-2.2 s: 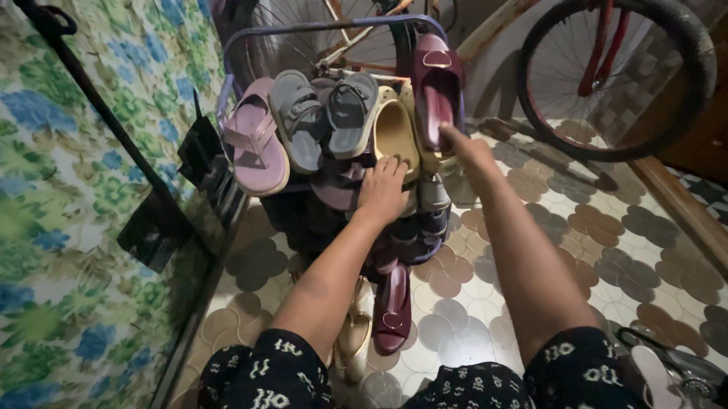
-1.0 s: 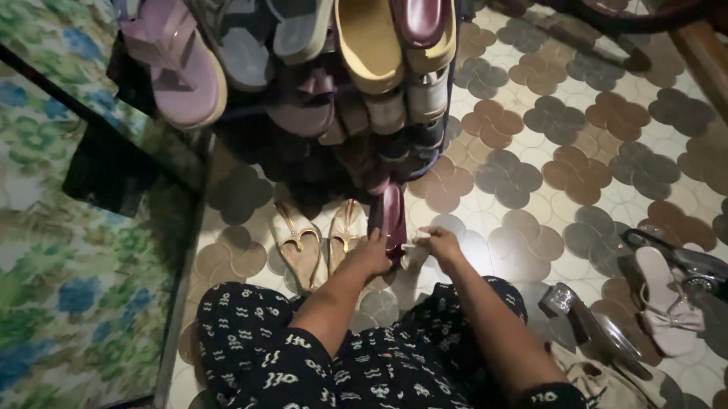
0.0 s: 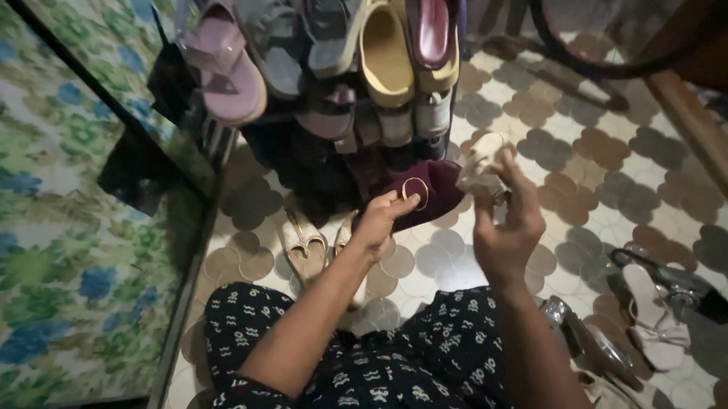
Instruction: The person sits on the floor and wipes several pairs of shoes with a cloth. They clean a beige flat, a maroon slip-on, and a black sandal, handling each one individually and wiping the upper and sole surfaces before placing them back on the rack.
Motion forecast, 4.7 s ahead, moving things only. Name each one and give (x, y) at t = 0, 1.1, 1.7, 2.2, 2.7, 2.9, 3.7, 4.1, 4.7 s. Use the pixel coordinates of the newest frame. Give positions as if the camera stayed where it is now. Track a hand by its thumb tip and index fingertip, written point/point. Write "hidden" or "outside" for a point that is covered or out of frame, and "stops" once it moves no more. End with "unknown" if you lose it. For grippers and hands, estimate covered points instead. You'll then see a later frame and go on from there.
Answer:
maroon slip-on shoe with gold buckle: (414, 195) (336, 201) (317, 190) (321, 206) (344, 161) (355, 185) (336, 165) (362, 180) (343, 174)
cream wiping cloth: (482, 162) (423, 177) (404, 173) (410, 152) (404, 160) (389, 177) (384, 203) (384, 139) (411, 222)
left hand: (417, 198)/(422, 192) (375, 192)/(376, 215) (355, 178)/(354, 204) (378, 206)/(359, 224) (322, 164)/(367, 154) (310, 171)/(364, 156) (325, 155)/(332, 133) (344, 158)/(363, 140) (358, 164)/(361, 145)
right hand: (474, 191)/(494, 165) (420, 166)/(409, 154) (410, 192)/(397, 184) (421, 161)/(425, 148) (412, 171)/(410, 148) (396, 196)/(381, 180) (392, 217)/(379, 207) (404, 164)/(395, 141) (417, 237)/(410, 227)

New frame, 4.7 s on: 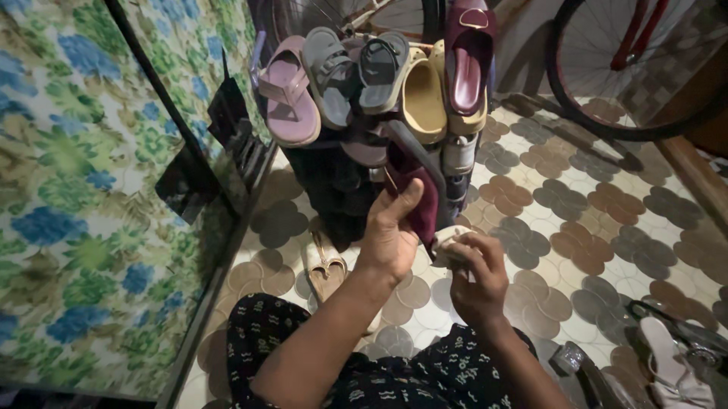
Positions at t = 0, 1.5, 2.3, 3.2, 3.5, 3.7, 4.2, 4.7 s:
maroon slip-on shoe with gold buckle: (416, 184) (437, 192) (400, 204) (385, 208) (390, 206) (406, 218) (418, 216) (410, 202)
cream wiping cloth: (449, 243) (476, 244) (469, 153) (466, 197) (481, 199) (489, 189) (451, 219) (432, 238)
left hand: (412, 183)/(414, 169) (466, 217)/(453, 195) (462, 238)/(436, 221) (420, 244)/(418, 210) (420, 242)/(416, 213) (444, 244)/(414, 219) (434, 236)/(430, 212) (401, 189)/(409, 183)
right hand: (453, 258)/(449, 247) (484, 204)/(486, 200) (474, 180)/(480, 139) (473, 212)/(464, 207) (483, 181)/(485, 176) (492, 185)/(490, 173) (461, 236)/(451, 228) (440, 249)/(431, 242)

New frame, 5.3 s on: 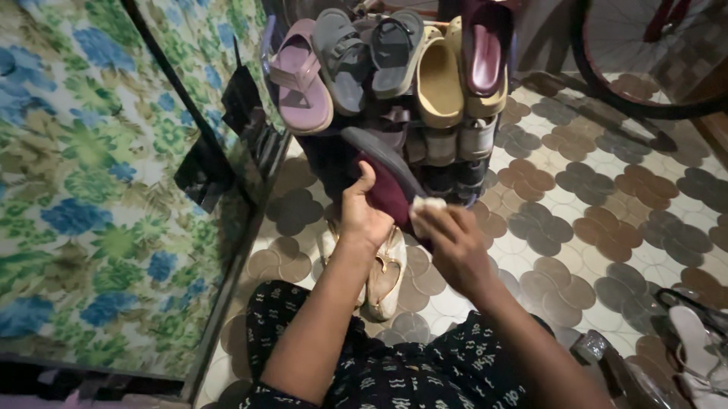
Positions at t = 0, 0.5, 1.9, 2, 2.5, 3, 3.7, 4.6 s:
maroon slip-on shoe with gold buckle: (387, 182) (396, 192) (404, 201) (407, 199) (425, 195) (421, 195) (435, 186) (433, 207)
cream wiping cloth: (425, 215) (450, 253) (421, 231) (437, 228) (395, 249) (440, 203) (456, 152) (502, 157)
left hand: (365, 165)/(377, 157) (344, 165)/(364, 155) (376, 190)/(407, 192) (380, 198)/(412, 199) (401, 201)/(428, 204) (396, 199)/(420, 205) (438, 196)/(451, 194) (426, 210)/(441, 209)
right hand: (430, 234)/(417, 215) (439, 245)/(446, 212) (424, 245)/(431, 240) (451, 221)/(454, 207) (423, 235)/(425, 223) (443, 217)/(446, 201) (459, 162)/(464, 147) (514, 138)/(507, 137)

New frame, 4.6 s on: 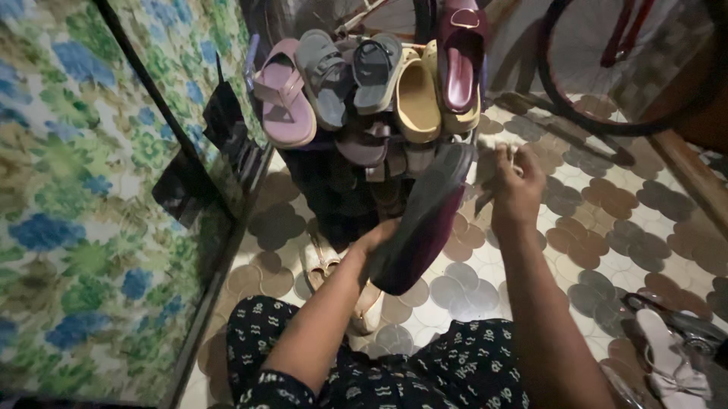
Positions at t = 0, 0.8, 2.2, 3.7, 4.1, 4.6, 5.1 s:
maroon slip-on shoe with gold buckle: (423, 218) (448, 158) (408, 188) (414, 151) (424, 107) (446, 49) (436, 51)
cream wiping cloth: (489, 170) hidden (417, 221) (432, 227) (428, 225) (438, 161) (422, 147)
left hand: (417, 221)/(431, 220) (436, 176)/(434, 170) (387, 189)/(425, 199) (388, 149)/(404, 142) (398, 113)/(392, 92) (404, 98)/(389, 63) (404, 102)/(393, 79)
right hand: (500, 153)/(494, 152) (416, 254)/(452, 197) (416, 249)/(420, 212) (410, 247)/(415, 251) (445, 171)/(442, 168) (454, 108)/(443, 113) (443, 89)/(442, 104)

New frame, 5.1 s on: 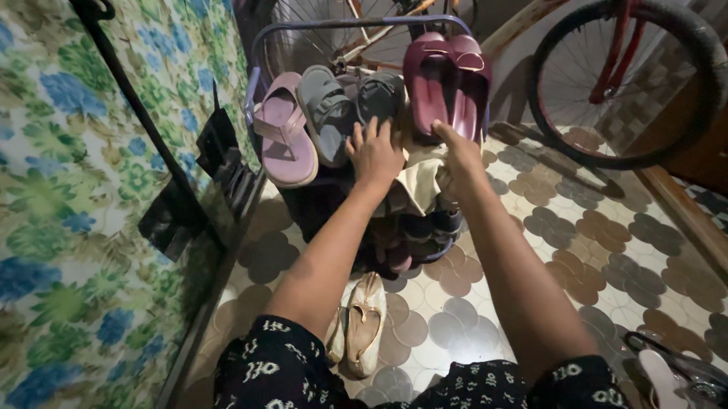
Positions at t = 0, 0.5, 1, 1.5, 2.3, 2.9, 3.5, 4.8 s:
maroon slip-on shoe with gold buckle: (431, 91) (420, 92) (439, 125) stops
cream wiping cloth: (419, 184) (420, 196) (454, 202) (539, 273) outside (521, 281) (477, 258) (476, 271)
black sandal with jeweled ornament and clear heel: outside outside outside outside outside (524, 249) (439, 271) (465, 273)
left hand: (399, 139)/(388, 116) (411, 151)/(401, 113) (453, 225)/(445, 200) (518, 275)/(514, 257) (576, 387)/(580, 377) (510, 271)/(505, 270) (398, 255)/(438, 263) (462, 291)/(467, 290)
right hand: (439, 127)/(438, 141) (430, 152)/(448, 156) (460, 192)/(466, 191) (553, 296)/(547, 294) (581, 398)/(580, 397) (504, 296)/(506, 295) (478, 266)/(481, 255) (480, 275)/(483, 264)

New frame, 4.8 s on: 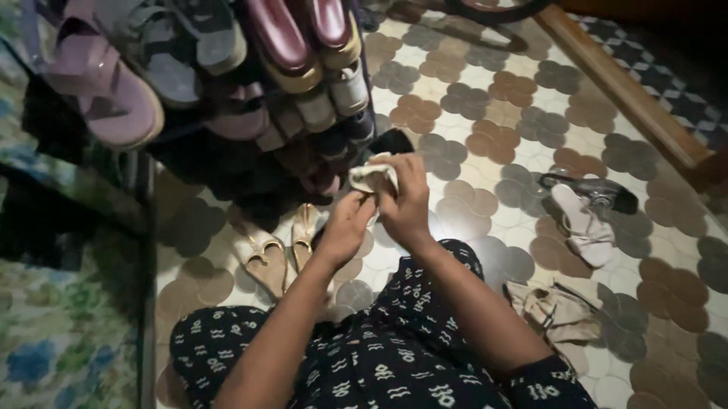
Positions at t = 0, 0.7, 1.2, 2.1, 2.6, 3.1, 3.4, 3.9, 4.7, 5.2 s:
cream wiping cloth: (373, 176) (345, 185) (335, 166) (430, 146) (429, 140) (387, 153) (380, 163) (393, 138) (361, 186) (370, 171)
black sandal with jeweled ornament and clear heel: (366, 182) (344, 181) (308, 190) (322, 181) (319, 189) (330, 216) (307, 217) (306, 211) (280, 181) (314, 180)
left hand: (375, 199)/(382, 197) (371, 214)/(374, 200) (371, 208)/(372, 205) (361, 221)/(365, 219) (376, 216)/(377, 196) (360, 200)/(372, 197) (352, 198)/(359, 187) (350, 187)/(355, 183) (309, 173)/(319, 141) (289, 167)/(309, 161)
right hand: (379, 179)/(377, 167) (328, 209)/(310, 196) (345, 183)/(333, 163) (426, 150)/(421, 140) (419, 146)/(424, 134) (379, 170)/(378, 157) (398, 176)/(381, 148) (382, 140)/(393, 125) (352, 195)/(363, 167) (365, 173)/(366, 160)

